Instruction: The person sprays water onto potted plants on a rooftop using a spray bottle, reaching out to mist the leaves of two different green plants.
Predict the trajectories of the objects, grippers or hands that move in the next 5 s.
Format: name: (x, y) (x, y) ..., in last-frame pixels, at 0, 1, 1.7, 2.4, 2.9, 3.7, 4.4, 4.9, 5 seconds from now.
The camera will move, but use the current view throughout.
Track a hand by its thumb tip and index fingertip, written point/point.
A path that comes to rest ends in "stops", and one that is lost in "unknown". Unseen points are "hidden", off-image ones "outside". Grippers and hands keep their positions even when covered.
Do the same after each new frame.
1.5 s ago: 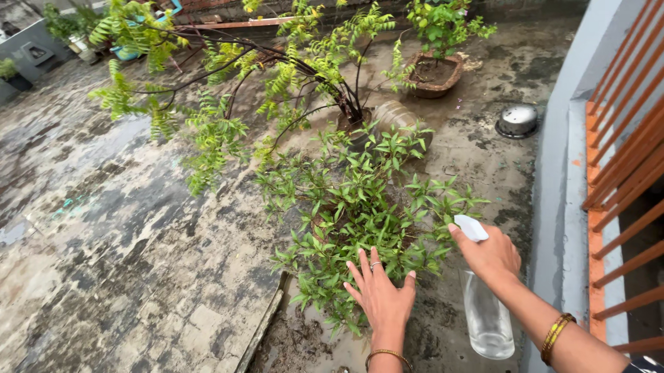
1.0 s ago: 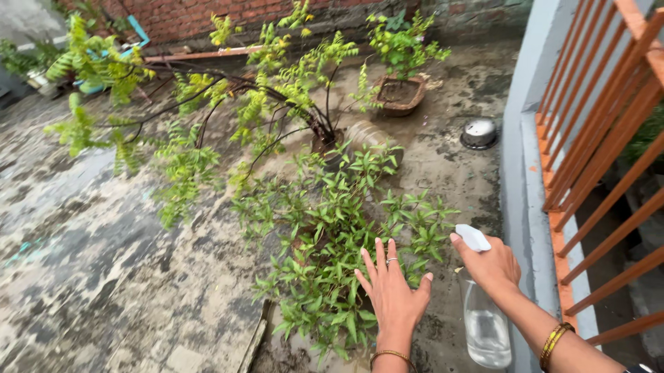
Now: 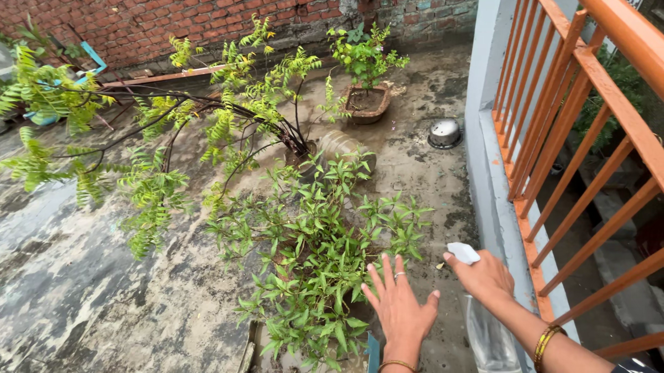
clear spray bottle with white nozzle: (486, 323) (468, 357) outside outside outside outside (416, 372) (434, 282) (438, 277)
left hand: (436, 296)/(394, 258) (395, 340)/(348, 306) outside/(313, 357) outside outside outside (347, 347)/(304, 313) (381, 281)/(339, 252) (388, 269)/(347, 241)
right hand: (447, 257)/(467, 270) (411, 307)/(430, 308) (386, 364)/(398, 342) outside outside outside/(355, 363) (373, 306)/(392, 313) (397, 228)/(416, 236) (403, 219)/(417, 225)

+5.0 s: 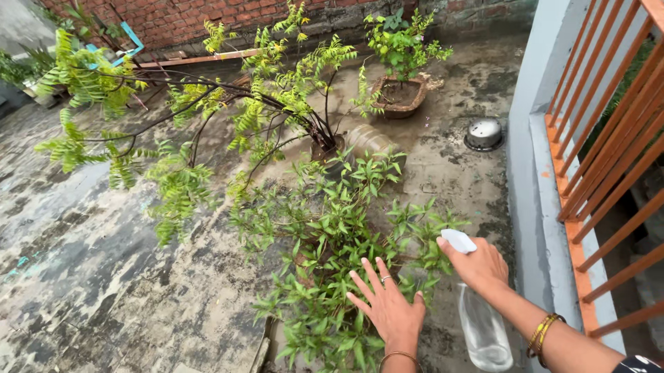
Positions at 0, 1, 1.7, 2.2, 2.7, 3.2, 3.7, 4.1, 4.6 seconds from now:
clear spray bottle with white nozzle: (478, 313) (512, 270) (527, 280) (526, 280) (503, 297) (472, 320) (424, 352) (397, 363) (367, 363)
left hand: (420, 297)/(375, 260) (445, 250)/(413, 214) (461, 261)/(433, 227) (451, 260)/(414, 229) (426, 297)/(380, 274) (394, 315)/(349, 293) (353, 344)/(310, 314) (336, 351)/(292, 318) (320, 345)/(272, 323)
right hand: (442, 242)/(456, 248) (475, 210)/(488, 215) (488, 226)/(506, 239) (480, 236)/(490, 237) (444, 248)/(459, 259) (414, 275)/(437, 283) (372, 299)/(393, 309) (346, 308)/(369, 314) (319, 314)/(337, 318)

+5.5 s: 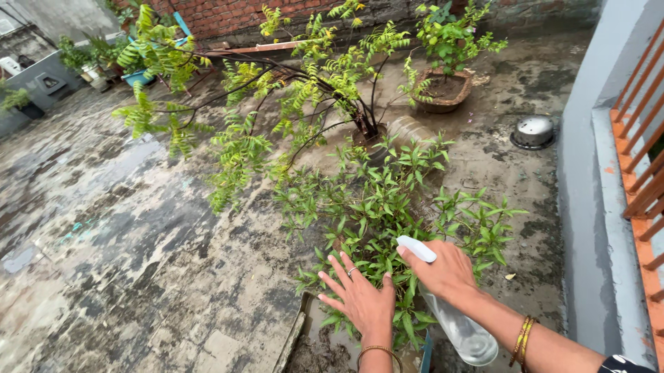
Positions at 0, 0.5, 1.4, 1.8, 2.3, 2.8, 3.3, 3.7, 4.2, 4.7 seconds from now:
clear spray bottle with white nozzle: (451, 313) (486, 281) (523, 202) (526, 187) (515, 170) (527, 150) (543, 129) (548, 115) (541, 82) (508, 50)
left hand: (388, 277)/(340, 256) (426, 235)/(376, 211) (468, 187)/(421, 172) (467, 174)/(425, 159) (455, 155)/(419, 142) (467, 139)/(430, 129) (482, 133)/(443, 129) (485, 126)/(447, 124) (470, 116)/(437, 117) (455, 114)/(425, 117)
right hand: (402, 253)/(421, 265) (449, 216)/(464, 234) (479, 159)/(491, 174) (480, 145)/(495, 163) (481, 127)/(496, 141) (491, 111)/(507, 126) (502, 97)/(519, 109) (507, 89)/(522, 103) (494, 68)/(509, 78) (468, 48)/(478, 54)

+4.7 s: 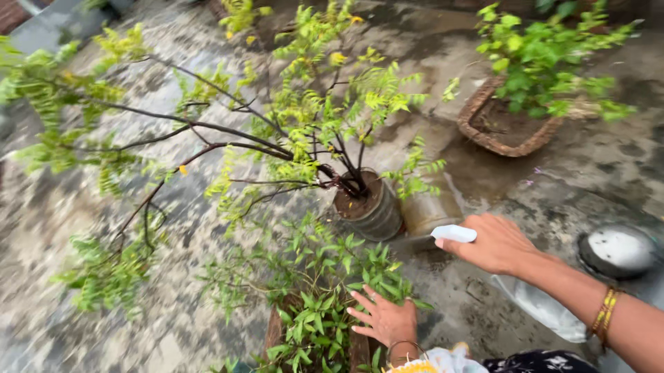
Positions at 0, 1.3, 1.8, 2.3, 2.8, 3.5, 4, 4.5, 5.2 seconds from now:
clear spray bottle with white nozzle: (517, 290) (529, 196) (518, 208) (496, 249) (475, 302) (466, 351) (463, 334) (467, 318) (482, 332)
left hand: (408, 303)/(362, 287) (441, 251)/(398, 274) (445, 283)/(404, 306) (431, 294)/(388, 321) (411, 347)/outside outside outside outside outside
right hand: (441, 246)/(466, 251) (469, 193)/(482, 197) (452, 206)/(454, 202) (428, 244)/(429, 235) (403, 286)/(413, 280) outside/(402, 357) outside/(406, 354) (417, 357)/(421, 338) outside/(439, 361)

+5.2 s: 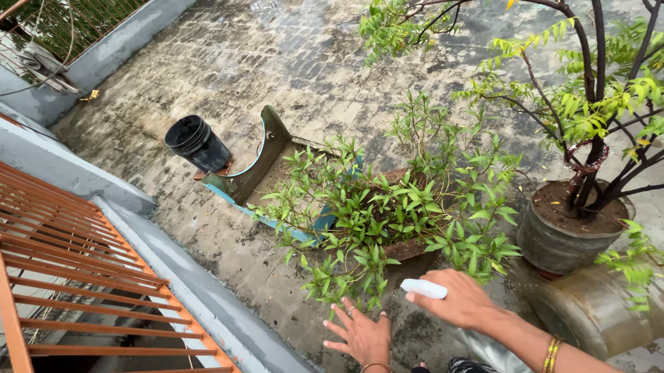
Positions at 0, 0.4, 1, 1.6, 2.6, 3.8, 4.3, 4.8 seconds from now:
clear spray bottle with white nozzle: (469, 336) (456, 341) (429, 328) (393, 303) (403, 315) (434, 314) (451, 302) (464, 289)
left hand: (384, 318)/(343, 300) (374, 318)/(333, 303) (351, 295)/(307, 290) (323, 252)/(277, 248) (342, 253)/(301, 238) (380, 244)/(341, 219) (417, 224)/(374, 191) (456, 230)/(411, 184)
right hand: (411, 296)/(427, 297) (393, 302)/(414, 305) (370, 281)/(387, 281) (342, 251)/(361, 257) (368, 251)/(385, 261) (414, 242)/(425, 248) (456, 231)/(466, 240) (479, 217)/(482, 229)

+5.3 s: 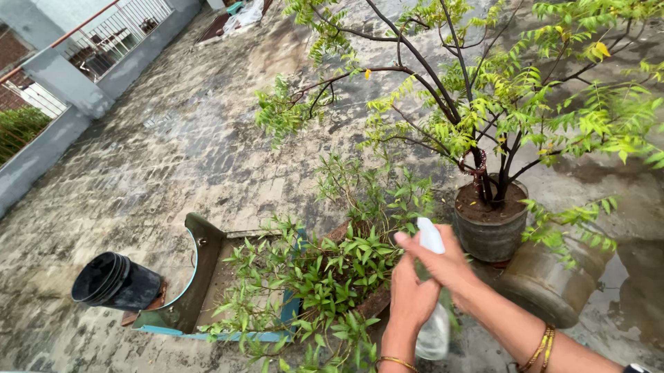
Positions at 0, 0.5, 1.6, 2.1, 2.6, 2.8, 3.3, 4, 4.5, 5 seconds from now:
clear spray bottle with white nozzle: (433, 300) (424, 286) (401, 311) (384, 346) outside outside outside outside outside (343, 372)
left hand: (436, 264)/(424, 234) (396, 221)/(390, 240) (398, 252)/(388, 262) (384, 286)/(376, 296) (396, 326)/(384, 338) (394, 334)/(382, 344) (397, 338)/(387, 340) (360, 340)/(353, 355) (362, 332)/(354, 346) (331, 312)/(327, 326)
right hand: (406, 235)/(422, 233) (393, 201)/(404, 175) (422, 233)/(424, 208) (430, 272)/(429, 249) (448, 302)/(442, 277) (447, 307)/(447, 283) (428, 315)/(429, 286) (404, 319)/(402, 293) (391, 315)/(405, 287) (366, 281)/(373, 255)

